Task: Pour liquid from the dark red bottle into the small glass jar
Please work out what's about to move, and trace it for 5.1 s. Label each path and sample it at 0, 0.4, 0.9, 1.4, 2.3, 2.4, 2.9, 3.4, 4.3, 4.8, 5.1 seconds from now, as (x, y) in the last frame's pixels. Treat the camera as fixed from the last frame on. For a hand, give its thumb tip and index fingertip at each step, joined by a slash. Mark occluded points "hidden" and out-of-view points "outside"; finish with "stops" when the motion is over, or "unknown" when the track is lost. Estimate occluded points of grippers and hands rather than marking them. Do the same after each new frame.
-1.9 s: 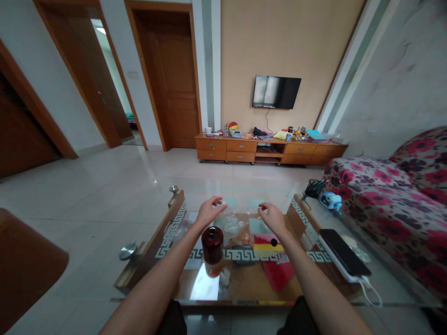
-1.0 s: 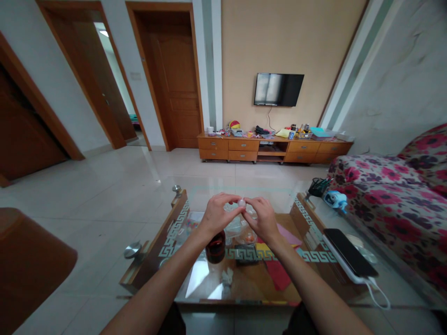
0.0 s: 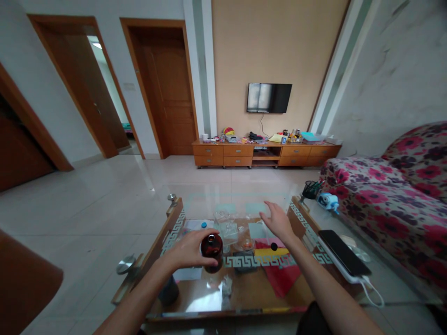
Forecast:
dark red bottle: (212, 251) (212, 253) (209, 252) (210, 244) (205, 234) (206, 235) (209, 235) (212, 240) stops
small clear glass jar: (228, 232) (228, 232) (228, 243) (231, 245) (229, 258) (228, 259) (228, 259) (227, 258) stops
left hand: (214, 266)/(219, 234) (214, 270)/(219, 234) (212, 269)/(215, 241) (216, 255)/(215, 234) (208, 244)/(207, 223) (208, 245)/(208, 223) (212, 246)/(212, 228) (208, 249)/(215, 228) stops
right hand: (263, 213)/(264, 203) (226, 243)/(223, 224) (235, 250)/(229, 230) (237, 253)/(233, 227) (233, 263)/(229, 234) stops

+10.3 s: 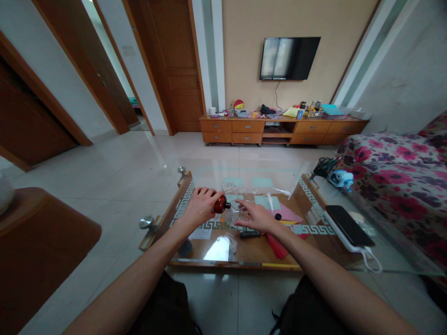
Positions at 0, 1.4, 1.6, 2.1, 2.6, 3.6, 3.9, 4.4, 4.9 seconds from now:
dark red bottle: (220, 204) (220, 204) (220, 204) (220, 204) (220, 204) (220, 205) (222, 198) (235, 191) (248, 191)
small clear glass jar: (233, 217) (233, 217) (233, 217) (233, 216) (233, 217) (236, 216) (237, 215) (237, 227) (237, 227)
left hand: (213, 210)/(225, 196) (212, 210)/(225, 196) (212, 210)/(225, 196) (213, 210)/(225, 196) (212, 210)/(225, 195) (217, 214)/(224, 197) (223, 209)/(225, 190) (246, 202)/(235, 181) (249, 210)/(246, 184)
right hand: (238, 224)/(235, 201) (237, 224)/(235, 202) (237, 224)/(235, 202) (237, 224)/(235, 201) (237, 224)/(235, 201) (239, 224)/(238, 205) (241, 228)/(238, 201) (237, 210)/(242, 179) (247, 201)/(249, 177)

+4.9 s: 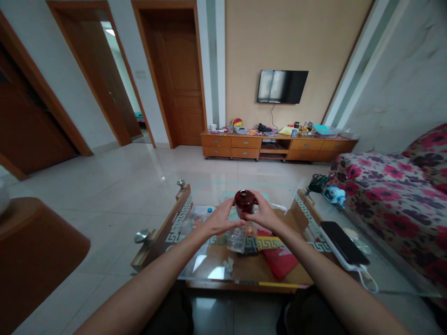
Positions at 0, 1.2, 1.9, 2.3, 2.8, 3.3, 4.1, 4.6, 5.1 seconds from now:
dark red bottle: (244, 204) (254, 215) (251, 217) stops
left hand: (245, 222)/(243, 197) (233, 241)/(234, 220) (232, 240)/(229, 226) (232, 240)/(230, 226) stops
right hand: (244, 213)/(245, 190) (263, 225)/(251, 202) (261, 225)/(246, 206) stops

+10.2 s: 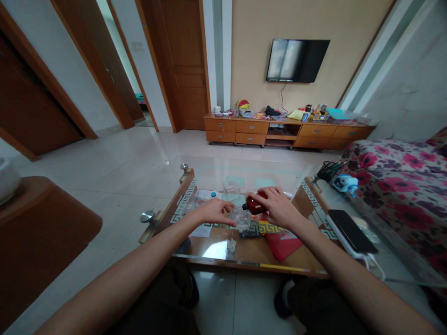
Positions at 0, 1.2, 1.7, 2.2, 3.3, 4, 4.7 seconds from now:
dark red bottle: (256, 204) (256, 204) (257, 204) (268, 187) (269, 187) (266, 191) (252, 212)
small clear glass jar: (242, 219) (242, 218) (242, 218) (250, 208) (251, 206) (251, 206) hidden
small clear glass jar: (233, 188) (233, 188) (233, 188) (233, 188) hidden (237, 198) (230, 211)
left hand: (236, 227)/(235, 210) (236, 227)/(236, 209) (236, 227)/(236, 209) (252, 216)/(249, 196) (245, 192)/(246, 176) (235, 202)/(238, 187) (231, 214)/(236, 199)
right hand: (266, 210)/(249, 194) (262, 213)/(250, 193) (260, 214)/(254, 191) (264, 196)/(272, 171) (264, 198)/(273, 171) (262, 203)/(269, 177) (256, 223)/(250, 197)

